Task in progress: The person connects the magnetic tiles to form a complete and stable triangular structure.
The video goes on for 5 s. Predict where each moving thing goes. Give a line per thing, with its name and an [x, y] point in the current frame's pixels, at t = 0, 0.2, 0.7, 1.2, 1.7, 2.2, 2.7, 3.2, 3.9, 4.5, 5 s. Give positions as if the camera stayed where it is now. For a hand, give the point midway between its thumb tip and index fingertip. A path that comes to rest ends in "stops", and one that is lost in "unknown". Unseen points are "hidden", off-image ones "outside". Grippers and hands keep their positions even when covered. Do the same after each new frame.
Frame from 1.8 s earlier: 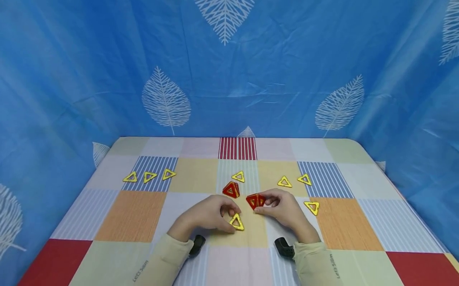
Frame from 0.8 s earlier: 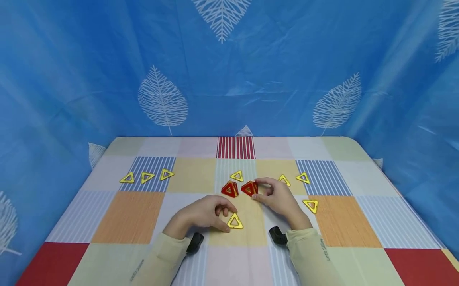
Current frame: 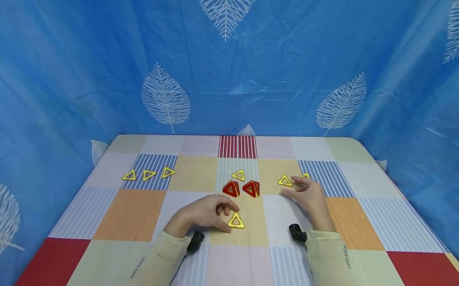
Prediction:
yellow and red triangle tile: [285, 181] [285, 181] [284, 181] [282, 178] [267, 187] [257, 208] [250, 214] [244, 217] stops
right hand: [289, 185] [291, 185] [291, 185] [288, 177] [274, 186] [262, 205] [254, 212] [249, 215] [243, 219] stops

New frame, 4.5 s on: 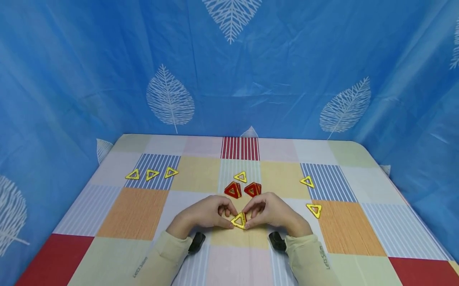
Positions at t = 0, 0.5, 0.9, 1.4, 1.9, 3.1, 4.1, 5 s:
yellow and red triangle tile: [171, 172] [171, 172] [171, 172] [171, 172] [171, 173] [196, 183] [238, 213] [238, 212]
left hand: [236, 223] [233, 219] [193, 185] [170, 173] [169, 175] [197, 179] [239, 212] [241, 214]

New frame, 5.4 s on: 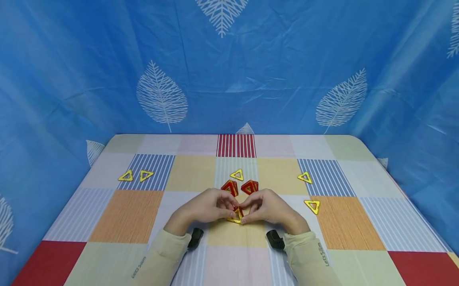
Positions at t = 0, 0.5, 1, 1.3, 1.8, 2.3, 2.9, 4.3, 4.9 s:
yellow and red triangle tile: [313, 207] [313, 207] [313, 207] [313, 207] [313, 207] [313, 207] [313, 207] [301, 192] [280, 199]
right hand: [241, 216] [242, 217] [245, 217] [247, 213] [267, 204] [296, 197] [317, 203] [307, 193] [286, 198]

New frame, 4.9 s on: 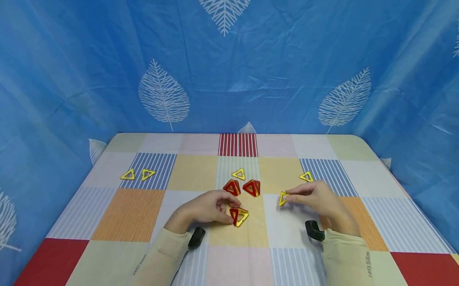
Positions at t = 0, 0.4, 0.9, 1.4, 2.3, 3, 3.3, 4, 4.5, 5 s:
yellow and red triangle tile: [283, 199] [265, 206] [253, 215] [247, 216] [243, 213] [243, 212] hidden hidden hidden hidden
left hand: [238, 215] [239, 214] [241, 215] [241, 216] [241, 215] [241, 215] [240, 210] [240, 210] [237, 209] [194, 194]
right hand: [288, 198] [271, 205] [256, 215] [250, 217] [246, 216] [245, 215] [245, 211] stops

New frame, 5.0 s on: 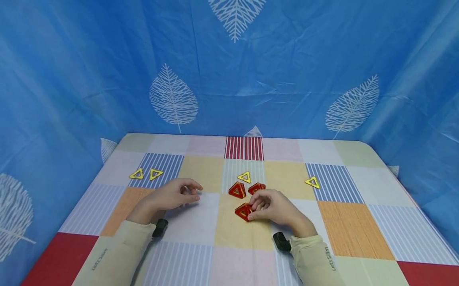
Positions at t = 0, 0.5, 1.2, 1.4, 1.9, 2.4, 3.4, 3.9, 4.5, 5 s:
yellow and red triangle tile: [245, 212] [244, 212] [245, 212] [245, 212] [245, 213] [245, 211] [263, 209] stops
yellow and red triangle tile: [137, 174] [137, 174] [138, 175] [139, 175] [147, 170] [191, 174] [245, 219] stops
left hand: [201, 195] [154, 167] [140, 173] [141, 174] [148, 169] [193, 174] [248, 222] [242, 221] unknown
right hand: [251, 214] [251, 214] [251, 213] [251, 213] [248, 211] [247, 213] [265, 212] [272, 205] [321, 184] [319, 185]

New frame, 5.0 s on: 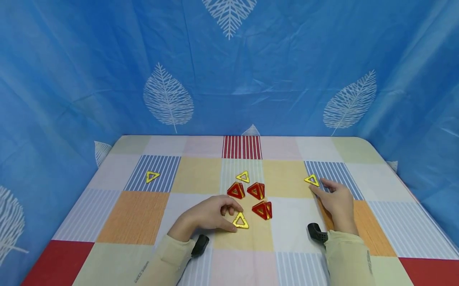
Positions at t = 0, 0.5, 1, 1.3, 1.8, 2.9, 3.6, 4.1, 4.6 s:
yellow and red triangle tile: [312, 180] [313, 179] [295, 176] [271, 195] [254, 216] [244, 218] stops
left hand: [242, 222] [242, 222] [242, 221] [241, 221] [241, 220] [241, 221] [237, 216] [187, 182] [144, 172]
right hand: [319, 183] [320, 182] [299, 177] [277, 196] [258, 217] [245, 223] stops

